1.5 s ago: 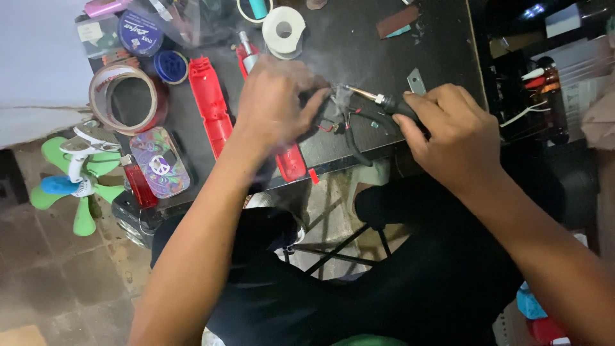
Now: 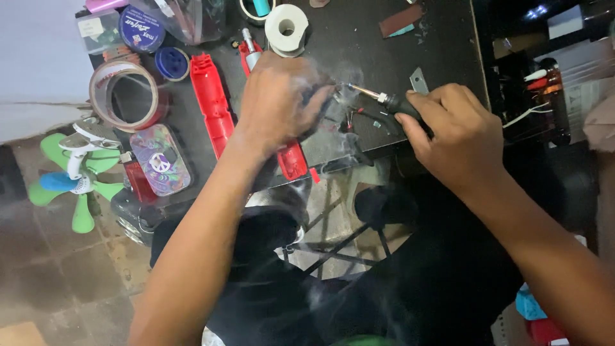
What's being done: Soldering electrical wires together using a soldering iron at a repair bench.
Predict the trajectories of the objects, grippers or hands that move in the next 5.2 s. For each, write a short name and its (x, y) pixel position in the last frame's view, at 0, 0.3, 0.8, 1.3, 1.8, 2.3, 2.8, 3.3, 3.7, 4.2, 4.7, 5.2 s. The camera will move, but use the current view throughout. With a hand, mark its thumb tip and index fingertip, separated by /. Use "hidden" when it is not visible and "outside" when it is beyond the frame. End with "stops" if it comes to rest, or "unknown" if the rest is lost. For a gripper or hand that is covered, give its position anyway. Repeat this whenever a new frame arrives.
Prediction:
soldering iron with blue handle: (394, 103) (396, 101) (402, 99) (399, 101) (396, 103) (395, 103) (395, 102) (401, 97) (398, 99) (398, 99) (403, 96) (440, 61)
thin piece of solder wire: hidden hidden hidden hidden (339, 86) (338, 86) (337, 84) (336, 83) (335, 81) (336, 81) (339, 81) (314, 57)
left hand: (331, 90)/(312, 94) (331, 87)/(326, 84) (330, 88)/(326, 85) (335, 89)/(324, 88) (328, 86)/(328, 85) (329, 85)/(328, 84) (331, 84)/(330, 85) (331, 82)/(328, 81) (323, 82)/(326, 80) (327, 83)/(327, 80) (330, 87)/(325, 81) (310, 68)/(304, 58)
right hand: (403, 112)/(413, 93) (405, 109)/(415, 91) (410, 108)/(421, 93) (404, 110)/(416, 97) (402, 112)/(413, 94) (401, 112)/(412, 94) (402, 112)/(411, 91) (407, 105)/(418, 81) (406, 109)/(416, 93) (407, 106)/(416, 90) (410, 104)/(420, 87) (445, 72)/(460, 49)

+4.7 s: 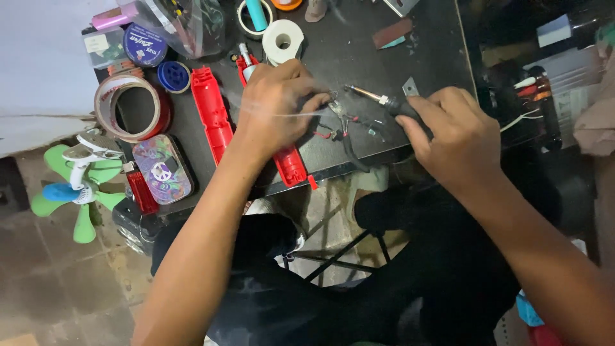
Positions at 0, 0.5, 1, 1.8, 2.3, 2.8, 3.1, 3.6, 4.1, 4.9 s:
soldering iron with blue handle: (396, 106) (430, 73) (439, 50) (439, 60) (436, 67) (444, 67) (452, 69) (425, 60) (381, 60) (360, 73)
thin piece of solder wire: (334, 92) (310, 70) hidden hidden hidden hidden (317, 95) (293, 93) (284, 85) (289, 78)
left hand: (326, 97)/(321, 92) (306, 80)/(300, 71) (288, 80)/(272, 56) (318, 142)/(309, 139) (316, 116)/(311, 119) (311, 111)/(306, 112) (300, 115)/(307, 105) (269, 100)/(280, 93) (256, 83)/(271, 90) (275, 87)/(283, 86)
right hand: (403, 113)/(412, 97) (435, 83)/(449, 61) (450, 75)/(466, 49) (445, 79)/(465, 54) (439, 82)/(455, 59) (443, 85)/(459, 60) (450, 83)/(469, 55) (425, 73)/(441, 46) (391, 69)/(394, 49) (368, 83)/(371, 62)

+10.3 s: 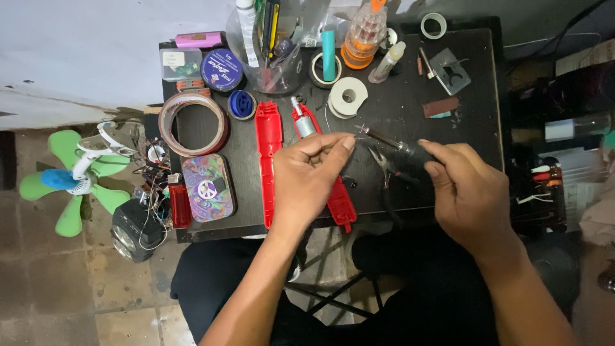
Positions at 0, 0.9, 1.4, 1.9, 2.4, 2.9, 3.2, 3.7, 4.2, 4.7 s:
soldering iron with blue handle: (418, 154) (418, 153) (417, 154) (417, 154) (417, 153) (418, 153) (418, 153) (425, 153) (424, 154) (455, 139)
right hand: (430, 164)/(424, 143) (431, 164)/(424, 142) (431, 163)/(425, 141) (430, 164)/(424, 142) (430, 163)/(425, 143) (430, 165)/(426, 143) (429, 166)/(426, 143) (428, 164)/(440, 147) (426, 164)/(439, 149) (459, 151)/(473, 133)

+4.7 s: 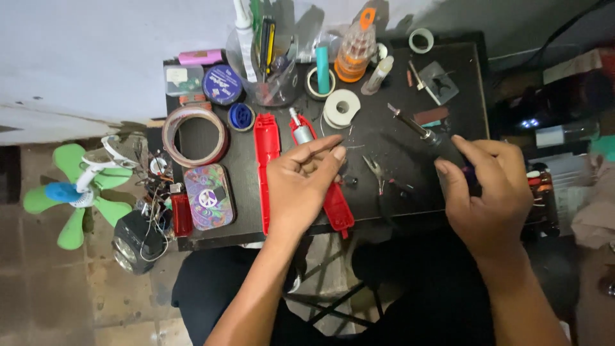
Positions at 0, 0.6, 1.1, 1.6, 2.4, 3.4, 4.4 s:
soldering iron with blue handle: (442, 145) (497, 147) (499, 159) (474, 134) (432, 137) stops
thin piece of solder wire: (353, 147) (355, 156) (363, 159) (357, 152) (354, 143) stops
left hand: (341, 151)/(340, 138) (339, 158)/(340, 147) (348, 168)/(346, 156) (342, 154)/(339, 148) (339, 145)/(338, 143) stops
right hand: (446, 156)/(458, 139) (506, 165)/(518, 139) (520, 160)/(518, 143) (494, 131)/(496, 126) (452, 133)/(452, 130) (447, 136)/(456, 132) (442, 138)/(457, 135)

